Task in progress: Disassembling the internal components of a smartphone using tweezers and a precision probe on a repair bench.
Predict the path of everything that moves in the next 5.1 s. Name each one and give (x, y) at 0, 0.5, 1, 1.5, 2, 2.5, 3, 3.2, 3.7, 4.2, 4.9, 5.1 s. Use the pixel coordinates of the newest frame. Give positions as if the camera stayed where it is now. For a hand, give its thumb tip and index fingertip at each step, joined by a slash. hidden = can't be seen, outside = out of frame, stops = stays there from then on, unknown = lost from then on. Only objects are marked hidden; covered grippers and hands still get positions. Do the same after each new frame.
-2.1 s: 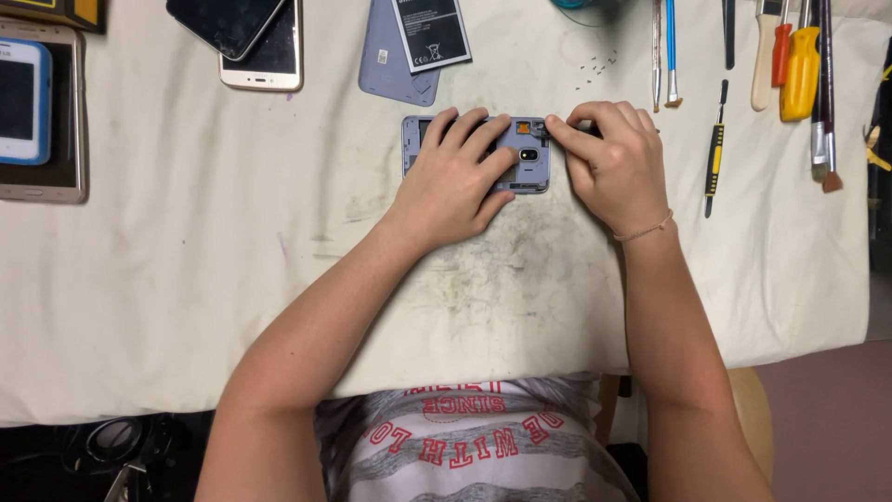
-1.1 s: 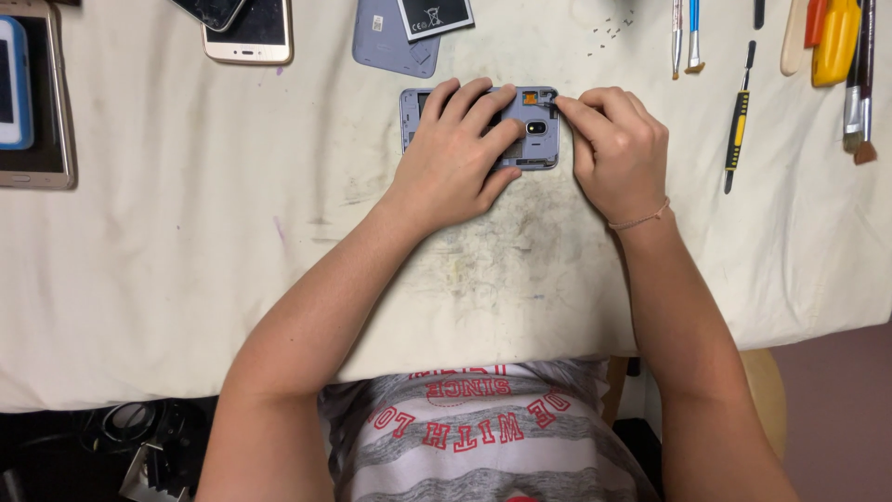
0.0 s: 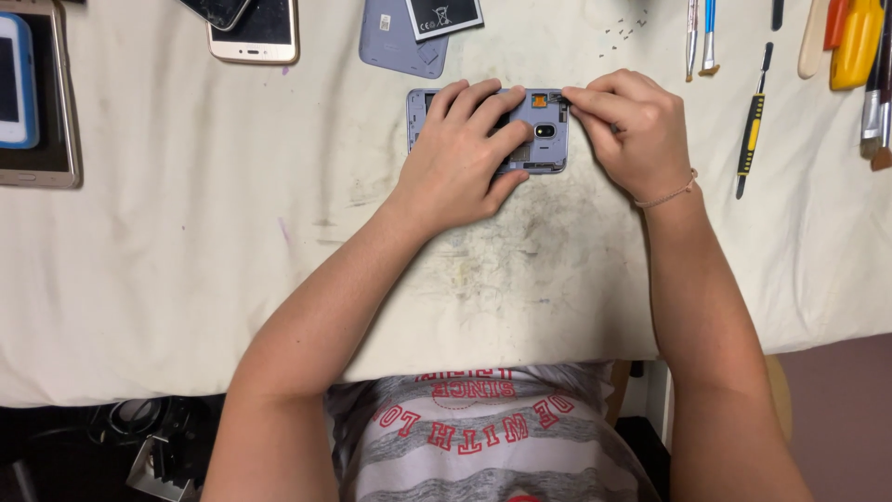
black curved tweezers: hidden hidden (605, 130) (622, 149) (808, 197) (806, 193) (753, 177) (702, 49) (630, 73) (632, 78) stops
left hand: (523, 177)/(521, 137) (525, 177)/(525, 130) (529, 174)/(538, 94) (530, 177)/(539, 95) (538, 175)/(542, 95) (538, 170)/(543, 96) (536, 170)/(539, 91) stops
right hand: (577, 99)/(565, 94) (578, 102)/(566, 88) (581, 99)/(568, 87) (616, 145)/(613, 127) (799, 206)/(823, 183) (796, 197)/(833, 185) (793, 153)/(780, 116) (652, 74)/(664, 34) (590, 72)/(613, 55) (590, 86)/(614, 76) stops

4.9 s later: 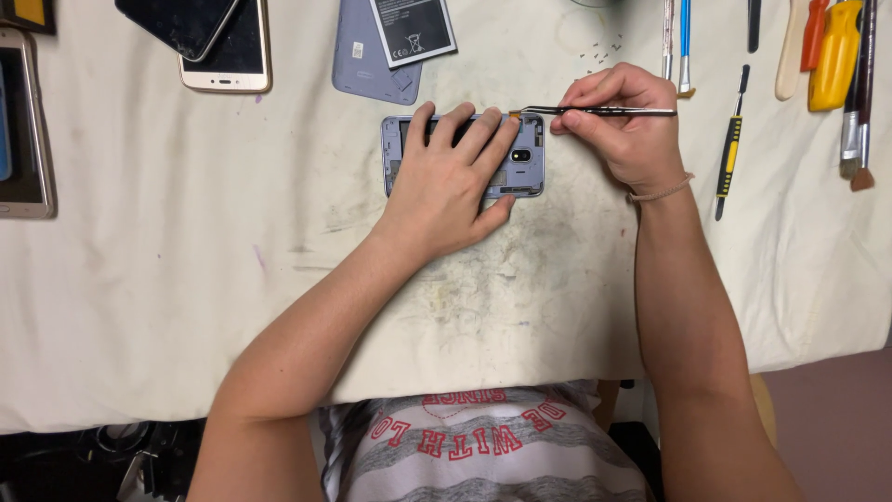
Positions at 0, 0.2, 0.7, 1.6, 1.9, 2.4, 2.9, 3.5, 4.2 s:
right hand: (562, 115)/(589, 111) (564, 115)/(594, 110) (562, 117)/(588, 112) (559, 115)/(583, 112) (555, 119)/(579, 115) (559, 118)/(585, 114) (575, 94)/(597, 99) (555, 107)/(580, 114) (555, 109)/(578, 117)

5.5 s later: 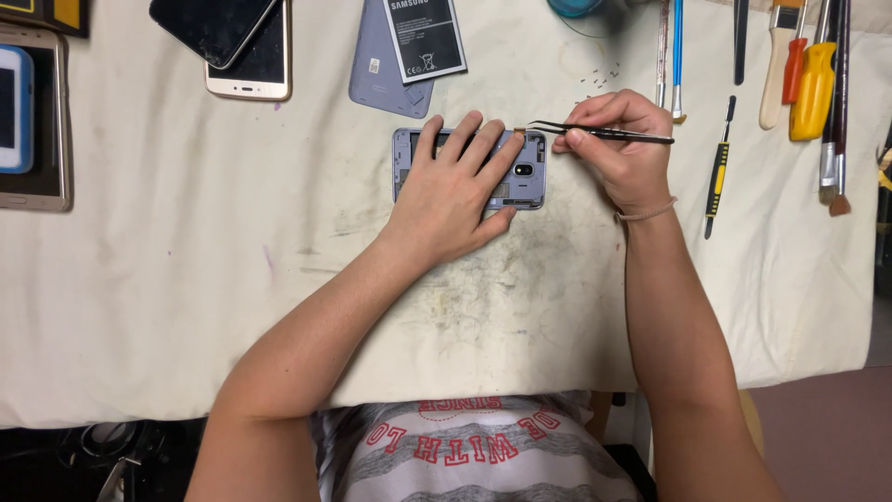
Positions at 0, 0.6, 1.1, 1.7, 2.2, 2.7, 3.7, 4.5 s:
black curved tweezers: (602, 132) (594, 135) (594, 136) (598, 137) (594, 136) (590, 139) (599, 146) (595, 151)
right hand: (564, 132)/(588, 131) (555, 135)/(581, 134) (558, 132)/(582, 133) (563, 134)/(589, 133) (559, 133)/(584, 134) (555, 133)/(579, 135) (559, 140)/(577, 143) (557, 146)/(574, 144)

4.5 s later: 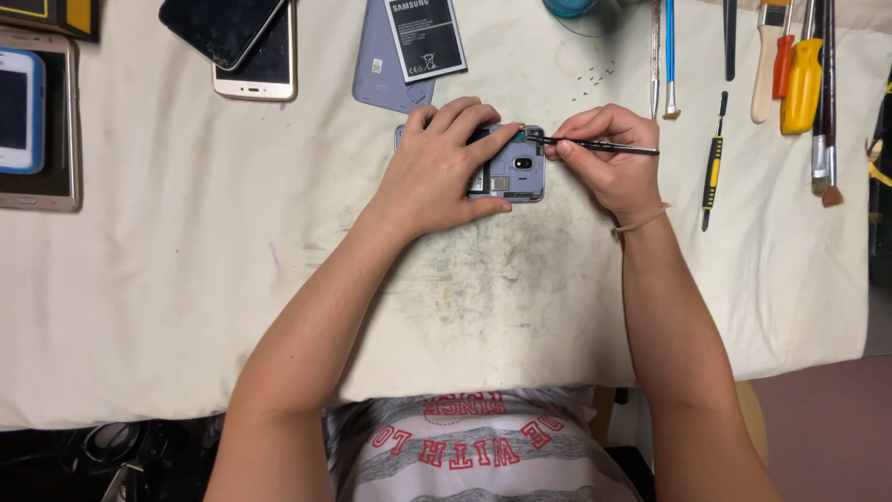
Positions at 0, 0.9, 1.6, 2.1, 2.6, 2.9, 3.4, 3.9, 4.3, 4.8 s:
black curved tweezers: (594, 145) (590, 147) (590, 144) (596, 143) (595, 146) (588, 147) (606, 131) (589, 147) stops
right hand: (557, 141)/(573, 139) (553, 142)/(569, 139) (553, 140)/(568, 140) (560, 138)/(575, 138) (559, 137)/(575, 141) (551, 143)/(569, 143) (575, 117)/(593, 121) (553, 142)/(568, 144) stops

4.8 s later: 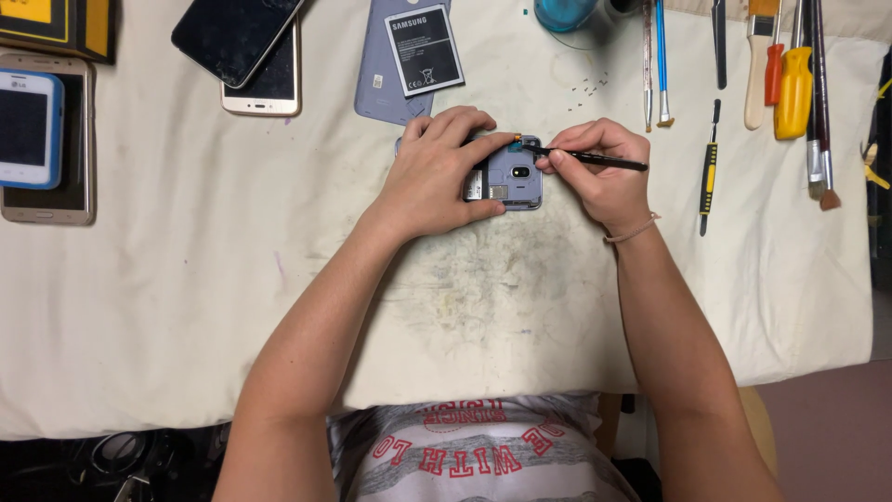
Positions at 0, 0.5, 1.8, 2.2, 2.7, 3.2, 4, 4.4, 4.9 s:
black curved tweezers: (585, 158) (583, 158) (595, 158) (811, 221) (775, 236) stops
small clear-handled brush: (647, 63) (647, 63) (647, 63) (647, 63) (652, 62) (688, 104) (568, 124) (564, 124) (562, 118)
left hand: (500, 212)/(508, 141) (500, 212)/(508, 141) (502, 210)/(513, 139) (508, 206)/(517, 136) (518, 214)/(503, 139) (491, 185)/(493, 143) (496, 185)/(499, 134) (462, 148)/(504, 135) (458, 148)/(503, 133)
right hand: (552, 150)/(565, 151) (549, 153)/(563, 152) (572, 145)/(588, 149) (790, 201)/(808, 211) (650, 96)/(660, 91) (638, 102)/(633, 113) (539, 116)/(527, 142) stops

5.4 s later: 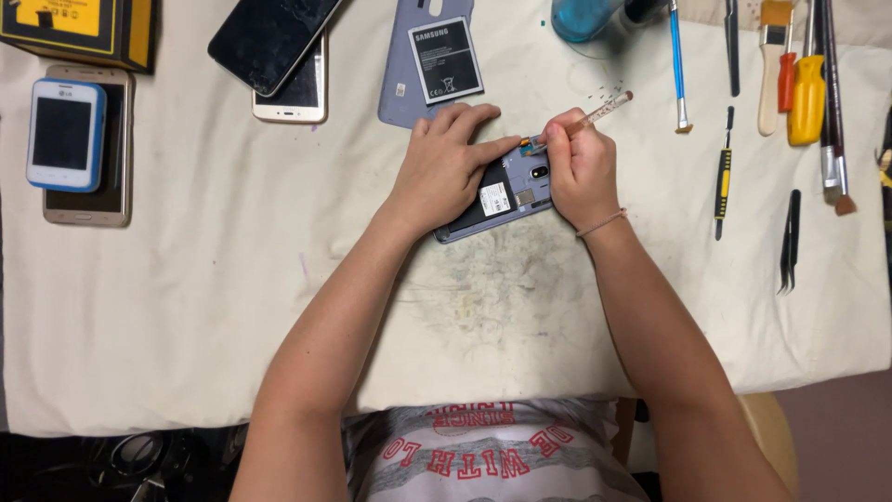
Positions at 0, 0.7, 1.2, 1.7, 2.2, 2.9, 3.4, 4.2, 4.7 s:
small clear-handled brush: (581, 121) (578, 124) (576, 125) (578, 123) (583, 126) (591, 119) (590, 121) (580, 127) (609, 120)
left hand: (487, 154)/(517, 144) (488, 155)/(515, 143) (487, 156)/(517, 143) (489, 153)/(516, 142) (489, 153)/(515, 142) (496, 167)/(526, 143) (514, 199)/(524, 144) (519, 203)/(528, 145) (503, 182)/(525, 142)
right hand: (555, 123)/(541, 139) (553, 122)/(543, 137) (549, 124)/(539, 139) (554, 122)/(543, 139) (554, 119)/(541, 136) (564, 108)/(550, 125) (562, 117)/(549, 131) (556, 121)/(542, 135) (577, 118)/(559, 135)

